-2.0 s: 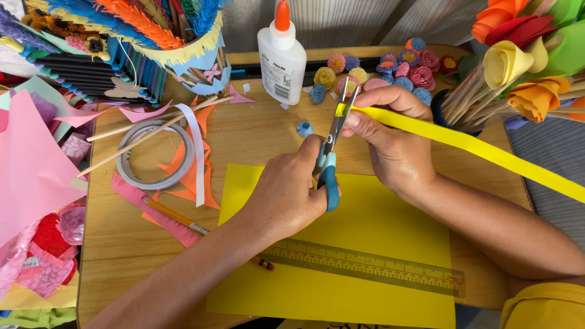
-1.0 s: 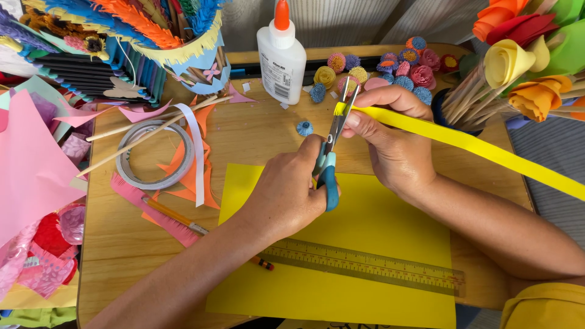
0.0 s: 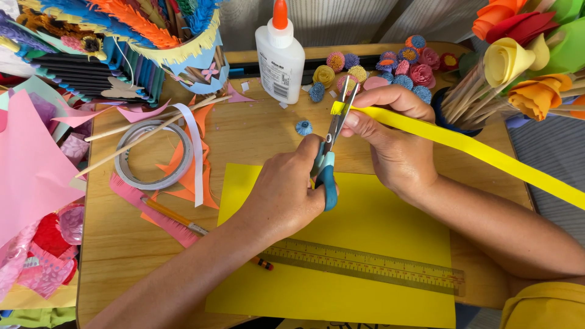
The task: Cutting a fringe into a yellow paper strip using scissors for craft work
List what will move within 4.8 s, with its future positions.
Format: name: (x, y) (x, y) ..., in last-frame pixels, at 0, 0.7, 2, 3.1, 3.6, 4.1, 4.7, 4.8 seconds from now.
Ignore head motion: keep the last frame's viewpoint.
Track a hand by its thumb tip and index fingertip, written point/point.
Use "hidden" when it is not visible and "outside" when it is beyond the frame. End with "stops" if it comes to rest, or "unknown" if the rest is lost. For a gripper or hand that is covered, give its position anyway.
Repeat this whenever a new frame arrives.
left hand: (326, 180)/(326, 154) (323, 179)/(324, 154) (325, 180)/(324, 157) (327, 182)/(324, 161) (327, 180)/(325, 158) (324, 187)/(317, 166) stops

